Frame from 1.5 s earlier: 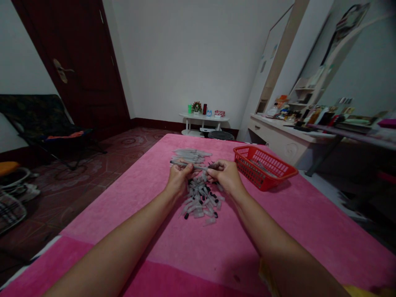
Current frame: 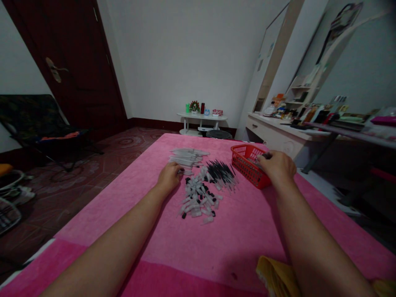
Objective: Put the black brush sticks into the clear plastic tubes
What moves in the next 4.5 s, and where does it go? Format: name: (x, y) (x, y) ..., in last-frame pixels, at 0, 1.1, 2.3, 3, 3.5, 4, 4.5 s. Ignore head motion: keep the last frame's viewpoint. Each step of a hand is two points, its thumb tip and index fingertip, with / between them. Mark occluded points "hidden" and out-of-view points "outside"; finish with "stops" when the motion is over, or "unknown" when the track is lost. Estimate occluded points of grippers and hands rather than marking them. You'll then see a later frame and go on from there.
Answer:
clear plastic tube: hidden hidden hidden (183, 163) (187, 167) (190, 169) (190, 170)
black brush stick: hidden hidden (220, 169) (214, 170) (210, 169) (205, 168) (204, 169)
left hand: (181, 174)/(184, 171) (182, 172)/(187, 171) (183, 171)/(188, 168) (178, 164)/(181, 159) (187, 169)/(192, 167) (193, 174)/(198, 171) (194, 176)/(199, 172)
right hand: (259, 156)/(263, 156) (223, 183)/(224, 180) (226, 172)/(226, 172) (216, 178)/(213, 175) (212, 179)/(210, 176) (207, 174)/(204, 171) (207, 173)/(204, 171)

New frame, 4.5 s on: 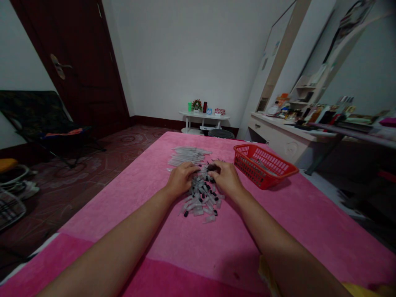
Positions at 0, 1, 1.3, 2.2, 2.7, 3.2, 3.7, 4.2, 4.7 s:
clear plastic tube: (192, 168) (194, 168) (194, 168) (194, 168) (194, 168) (184, 160) stops
small clear and black cap: hidden hidden hidden hidden hidden (204, 189) (209, 174) (210, 170) (216, 166)
left hand: (197, 174)/(202, 171) (197, 174)/(203, 170) (197, 173)/(203, 170) (197, 174)/(203, 171) (196, 174)/(203, 171) (188, 158)/(183, 158) stops
right hand: (210, 172)/(207, 169) (208, 170)/(210, 174) (208, 170)/(211, 174) (209, 169)/(212, 175) (208, 168)/(211, 177) (203, 188)/(205, 181) (207, 178)/(204, 173) (209, 175)/(205, 168) (208, 166)/(212, 167)

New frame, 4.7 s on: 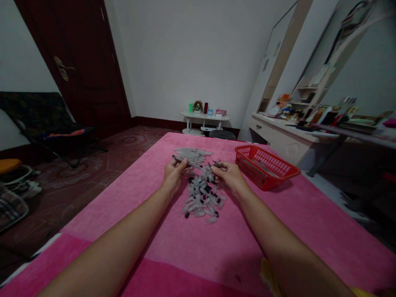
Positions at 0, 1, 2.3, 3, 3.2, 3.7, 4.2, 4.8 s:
clear plastic tube: (185, 162) (189, 164) (191, 165) (192, 166) (192, 165) (194, 164) (226, 163) (257, 161)
small clear and black cap: (218, 167) (212, 166) (213, 171) (213, 168) (214, 168) (214, 169) (243, 165) (271, 161)
left hand: (189, 160)/(186, 160) (192, 160)/(188, 160) (194, 165)/(189, 163) (193, 161)/(189, 163) (194, 162)/(189, 163) (195, 161)/(193, 162) (167, 154)/(170, 157) (187, 174)/(189, 173)

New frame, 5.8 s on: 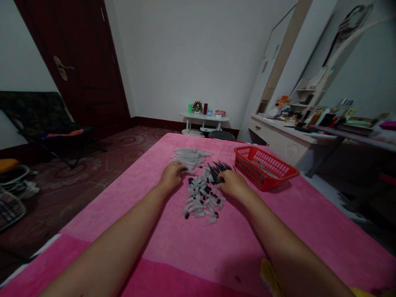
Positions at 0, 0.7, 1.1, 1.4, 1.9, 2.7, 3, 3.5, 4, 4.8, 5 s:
clear plastic tube: hidden hidden hidden hidden hidden hidden (188, 170) (184, 162) (191, 169) stops
black brush stick: hidden hidden hidden hidden (223, 175) (219, 171) (215, 170) (215, 178) (210, 171) (207, 169) (207, 169)
left hand: (185, 172)/(188, 171) (188, 172)/(190, 172) (188, 172)/(190, 172) (184, 172)/(189, 170) (185, 173)/(190, 170) (189, 172)/(193, 170) (193, 173)/(197, 172) (182, 163)/(183, 159) (193, 173)/(198, 171) stops
right hand: (219, 186)/(219, 184) (220, 188)/(223, 184) (222, 189)/(223, 183) (240, 183)/(239, 183) (230, 183)/(226, 183) (228, 176)/(223, 174) (221, 175)/(216, 174) (221, 185)/(215, 183) (215, 178)/(212, 176) (212, 176)/(209, 173) (213, 175)/(210, 172)

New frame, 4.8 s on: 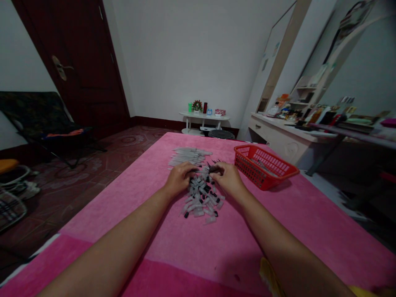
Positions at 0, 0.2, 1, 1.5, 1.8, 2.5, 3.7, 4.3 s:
clear plastic tube: (192, 168) (192, 168) (193, 168) (193, 168) (193, 168) (193, 168) (180, 161) (183, 164)
left hand: (194, 173)/(200, 171) (195, 173)/(200, 171) (195, 175)/(201, 171) (197, 175)/(202, 172) (196, 175)/(201, 172) (196, 175)/(201, 172) (186, 159)/(181, 156) (190, 161)/(185, 161)
right hand: (211, 175)/(208, 171) (212, 174)/(209, 171) (210, 172)/(212, 172) (210, 170)/(213, 178) (209, 171)/(212, 178) (209, 173)/(210, 174) (216, 190)/(213, 188) (219, 192)/(215, 191)

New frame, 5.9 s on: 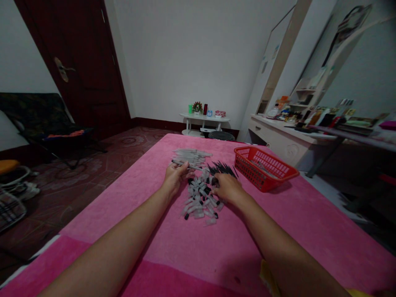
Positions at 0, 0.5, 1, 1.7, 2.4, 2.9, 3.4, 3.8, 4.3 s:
clear plastic tube: (184, 166) (184, 166) (186, 167) (192, 169) (195, 167) (261, 156) hidden hidden hidden
small clear and black cap: (213, 189) (210, 179) (209, 175) (213, 173) (214, 173) (275, 155) hidden hidden hidden
left hand: (190, 163)/(187, 163) (191, 164)/(188, 163) (193, 165)/(188, 165) (196, 167)/(188, 167) (196, 164)/(194, 166) (193, 172)/(193, 173) (187, 169)/(189, 168) (189, 171)/(190, 171) (189, 174)/(190, 175)
right hand: (214, 191)/(213, 184) (210, 181)/(210, 178) (209, 178)/(209, 174) (211, 175)/(208, 172) (211, 173)/(209, 172) (268, 154)/(267, 153) (233, 160)/(231, 165) (231, 174)/(231, 182) (231, 173)/(231, 182)

